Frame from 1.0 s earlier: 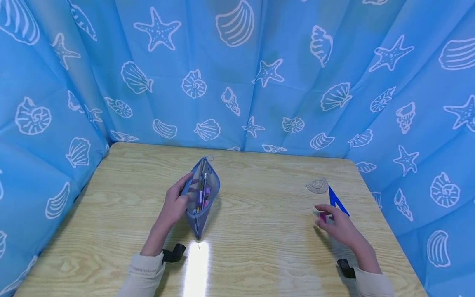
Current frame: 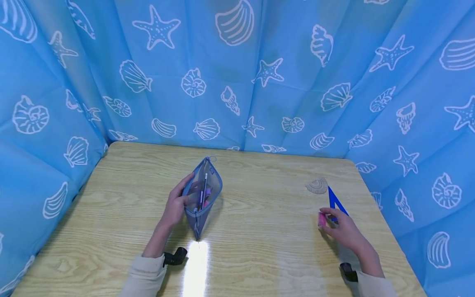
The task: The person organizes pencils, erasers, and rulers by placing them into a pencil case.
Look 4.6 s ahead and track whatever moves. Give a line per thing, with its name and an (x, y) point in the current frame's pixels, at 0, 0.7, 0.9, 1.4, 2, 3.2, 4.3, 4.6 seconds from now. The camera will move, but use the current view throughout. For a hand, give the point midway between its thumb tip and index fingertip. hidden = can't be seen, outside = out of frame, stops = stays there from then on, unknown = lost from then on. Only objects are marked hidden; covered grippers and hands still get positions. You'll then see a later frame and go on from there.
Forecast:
pink eraser: (322, 219) (321, 219) (321, 219) (321, 219) (321, 219) (288, 213) (254, 195) (245, 190)
right hand: (320, 216) (321, 215) (321, 216) (320, 217) (320, 218) (288, 212) (256, 196) (248, 192)

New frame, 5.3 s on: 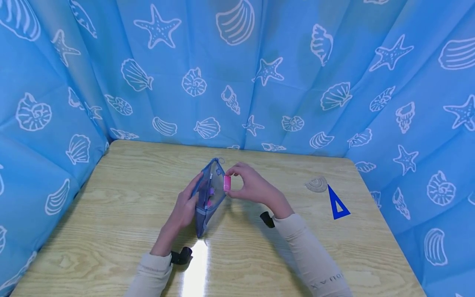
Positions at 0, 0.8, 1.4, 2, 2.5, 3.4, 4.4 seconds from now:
pink eraser: (227, 183) (216, 186) (209, 202) stops
right hand: (230, 184) (221, 186) (214, 192) (234, 187) (262, 188) (309, 175) (318, 180)

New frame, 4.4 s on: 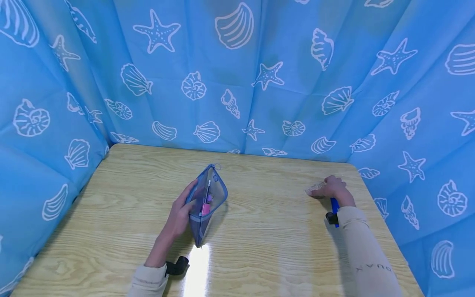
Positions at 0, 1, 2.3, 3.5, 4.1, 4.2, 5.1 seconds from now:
clear plastic protractor: (315, 189) (313, 191) (309, 195) (271, 203) (255, 199) (253, 199) (232, 184)
right hand: (319, 186) (317, 182) (314, 181) (280, 188) (263, 185) (260, 184) (239, 171)

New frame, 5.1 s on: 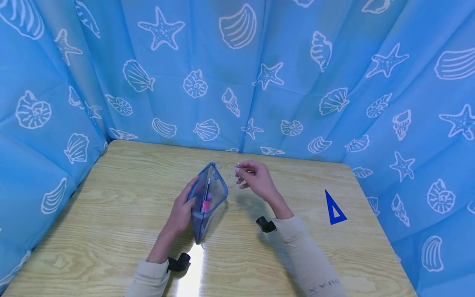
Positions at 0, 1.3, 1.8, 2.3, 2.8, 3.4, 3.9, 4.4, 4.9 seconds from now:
clear plastic protractor: (232, 181) (203, 195) (206, 199) stops
right hand: (239, 168) (209, 178) (227, 174) (280, 183) (322, 192) (336, 203) (334, 205) stops

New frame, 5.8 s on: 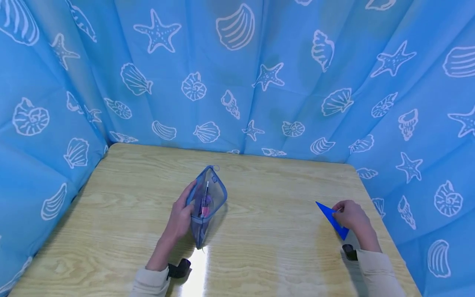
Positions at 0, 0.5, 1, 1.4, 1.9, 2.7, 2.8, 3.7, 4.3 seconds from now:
blue triangle ruler: (335, 219) (332, 220) (313, 216) (296, 214) (282, 211) (264, 211) (261, 209) (245, 205) (232, 198)
right hand: (334, 210) (331, 210) (314, 206) (300, 202) (290, 199) (272, 198) (270, 196) (255, 191) (241, 183)

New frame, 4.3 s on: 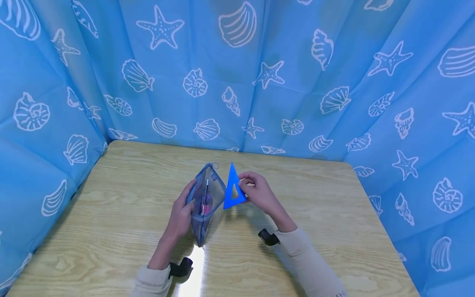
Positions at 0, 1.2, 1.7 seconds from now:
blue triangle ruler: (235, 191) (213, 197) (205, 204)
right hand: (241, 179) (219, 183) (217, 187)

